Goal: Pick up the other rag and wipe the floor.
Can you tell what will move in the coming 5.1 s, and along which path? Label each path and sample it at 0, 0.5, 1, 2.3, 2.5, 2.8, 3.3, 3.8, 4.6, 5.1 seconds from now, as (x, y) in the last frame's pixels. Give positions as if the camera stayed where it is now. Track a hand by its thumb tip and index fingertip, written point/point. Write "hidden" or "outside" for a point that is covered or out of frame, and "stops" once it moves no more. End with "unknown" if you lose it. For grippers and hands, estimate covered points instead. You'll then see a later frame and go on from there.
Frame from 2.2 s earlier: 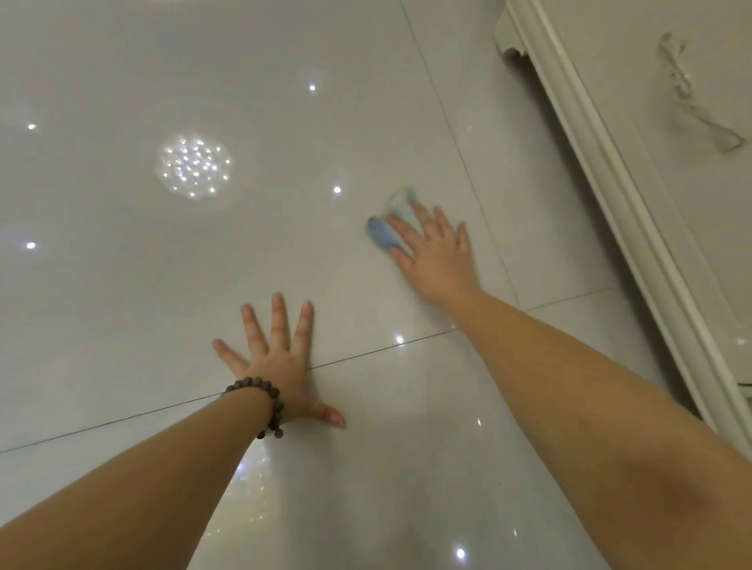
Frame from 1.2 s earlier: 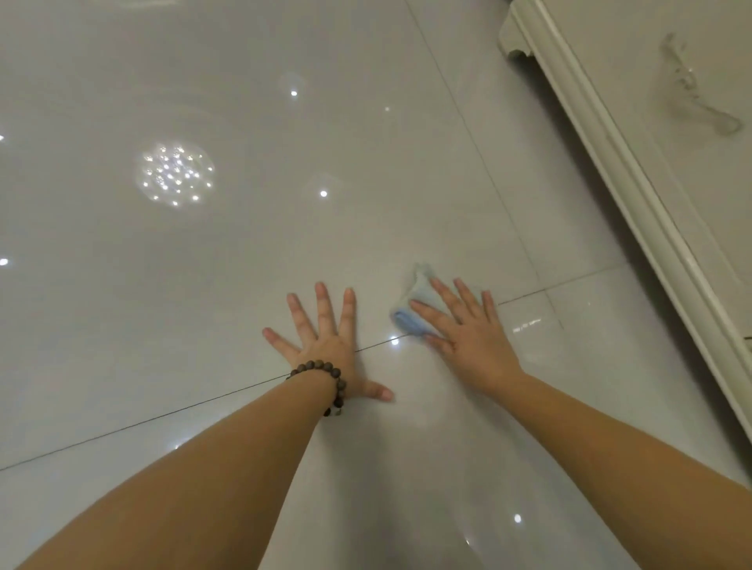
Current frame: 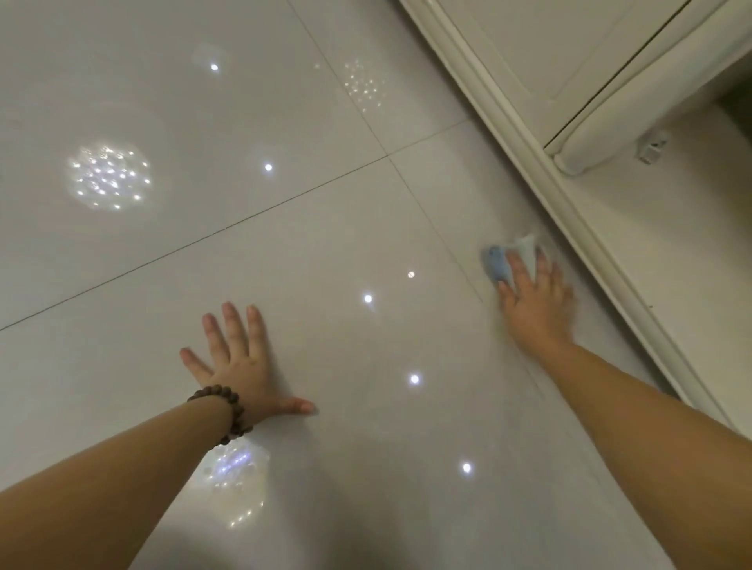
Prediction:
light blue-gray rag: (512, 261) (524, 339) (439, 330) (195, 299) outside outside outside outside outside outside
left hand: (328, 404)/(246, 306) (326, 412)/(252, 308) (297, 408)/(219, 333) outside outside outside outside outside outside outside
right hand: (502, 278)/(512, 249) (519, 362)/(524, 329) (441, 362)/(439, 323) (189, 328)/(206, 288) (26, 568)/outside outside outside outside outside outside

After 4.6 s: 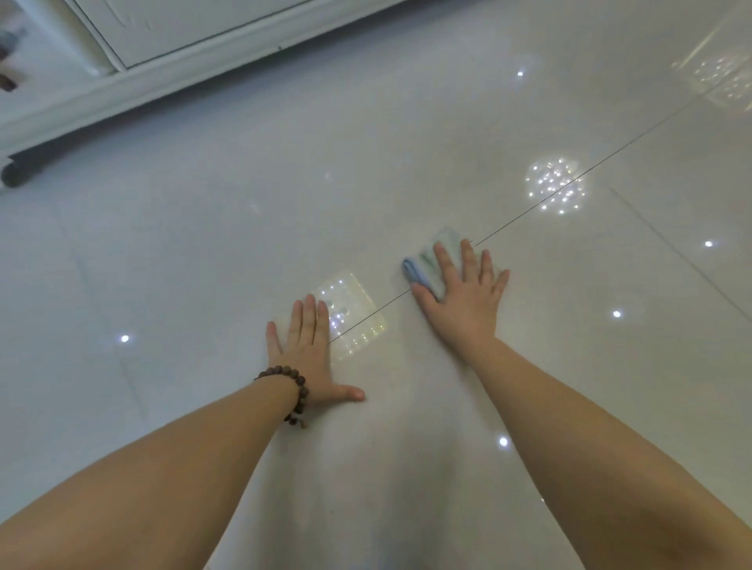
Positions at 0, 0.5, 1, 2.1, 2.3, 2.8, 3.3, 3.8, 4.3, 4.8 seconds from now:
light blue-gray rag: (435, 262) (443, 301) (451, 364) outside (633, 488) outside outside outside outside outside
left hand: (372, 394)/(317, 301) (363, 401)/(317, 302) (362, 401)/(317, 304) (503, 522)/(479, 385) (504, 526)/(478, 386) (502, 530)/(479, 391) outside/(504, 480) outside/(507, 483) outside/(509, 490) outside/(503, 485)
right hand: (413, 286)/(434, 248) (430, 322)/(450, 302) (443, 400)/(457, 371) outside (608, 509)/(639, 485) outside outside/(524, 535) outside outside outside

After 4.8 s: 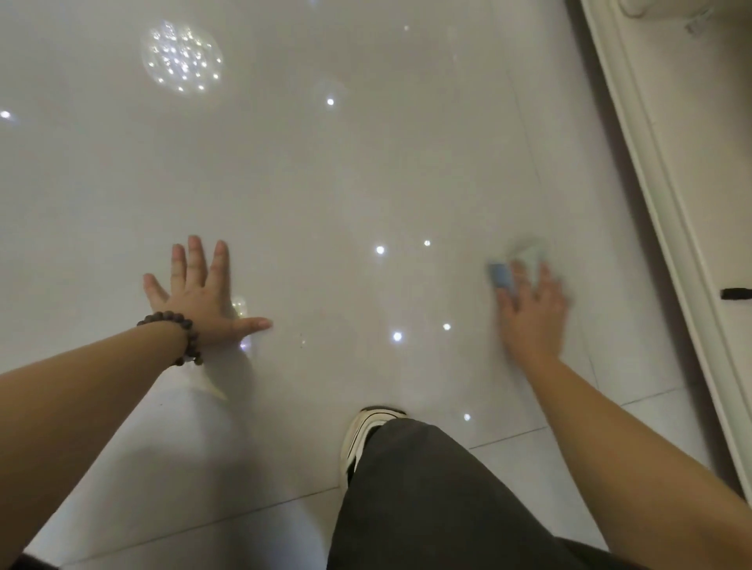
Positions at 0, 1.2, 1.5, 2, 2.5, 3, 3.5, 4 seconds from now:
light blue-gray rag: (521, 266) (410, 281) (250, 289) (241, 281) (158, 396) (93, 442) (304, 416) (371, 380)
left hand: (274, 322)/(220, 242) (212, 422)/(108, 385) (212, 434)/(108, 386) (164, 512)/(9, 500) (158, 512)/(3, 504) outside (234, 521)/(152, 469) (381, 479)/(309, 403)
right hand: (503, 286)/(517, 264) (380, 297)/(393, 267) (230, 331)/(218, 297) (208, 313)/(211, 276) (157, 446)/(145, 414) (85, 492)/(61, 456) (302, 461)/(286, 428) (348, 421)/(343, 383)

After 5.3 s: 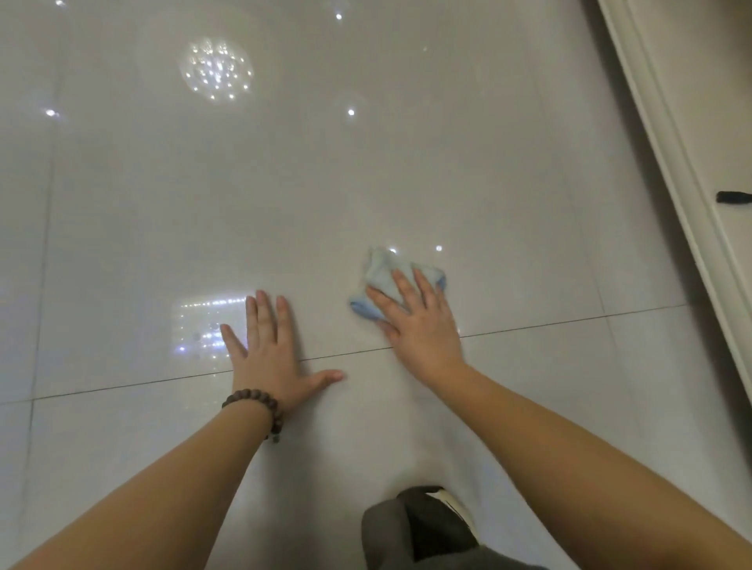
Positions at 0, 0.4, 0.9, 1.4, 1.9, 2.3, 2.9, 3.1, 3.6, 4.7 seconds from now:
light blue-gray rag: (396, 283) (549, 295) (145, 296) (119, 268) (101, 351) outside (26, 357) (161, 272) (171, 324) hidden
left hand: (347, 366)/(275, 293) (338, 373)/(272, 296) (123, 434)/outside (114, 454)/outside (110, 451)/outside (53, 456)/outside (52, 455)/outside (44, 455)/outside (44, 411)/outside unknown
right hand: (383, 317)/(375, 289) (513, 302)/(533, 284) (118, 345)/(113, 307) (113, 308)/(110, 278) (110, 397)/(94, 372) outside (50, 389)/(27, 380) (161, 312)/(154, 290) (218, 360)/(169, 330) unknown

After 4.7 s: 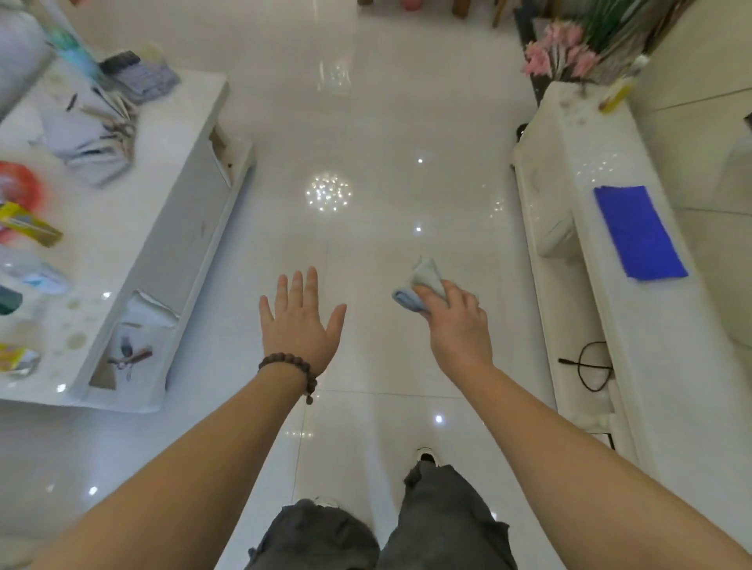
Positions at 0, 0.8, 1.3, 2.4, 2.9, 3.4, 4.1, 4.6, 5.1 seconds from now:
light blue-gray rag: (419, 287) (525, 153) (535, 90) (645, 89) (655, 91) (625, 119) (619, 135) (621, 139) (620, 150)
left hand: (339, 301)/(308, 266) (462, 149)/(444, 119) (480, 68)/(473, 47) (628, 58)/(638, 48) (639, 84)/(652, 81) (628, 115)/(633, 121) (622, 125)/(620, 128) (618, 139)/(622, 144) (617, 142)/(615, 139)
right hand: (428, 322)/(419, 289) (525, 181)/(524, 152) (527, 113)/(533, 86) (617, 98)/(640, 86) (638, 93)/(656, 91) (632, 115)/(627, 122) (632, 141)/(628, 139) (631, 143)/(628, 146) (637, 157)/(633, 157)

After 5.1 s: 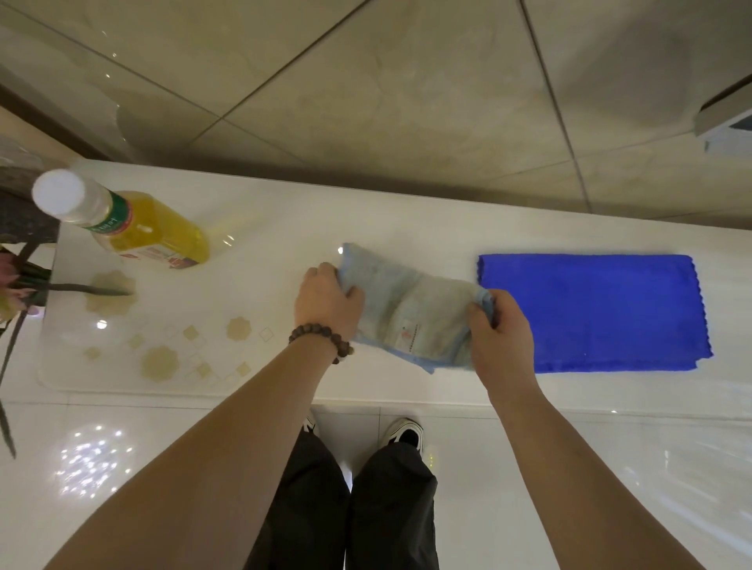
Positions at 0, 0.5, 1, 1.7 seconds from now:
light blue-gray rag: (414, 311) (392, 306) (376, 299) (377, 298)
left hand: (351, 283)/(339, 285) (325, 305)/(314, 309) (291, 290)/(280, 292) (355, 306)/(341, 262)
right hand: (478, 304)/(474, 313) (448, 310)/(473, 300) (458, 302)/(465, 310) (395, 309)/(413, 269)

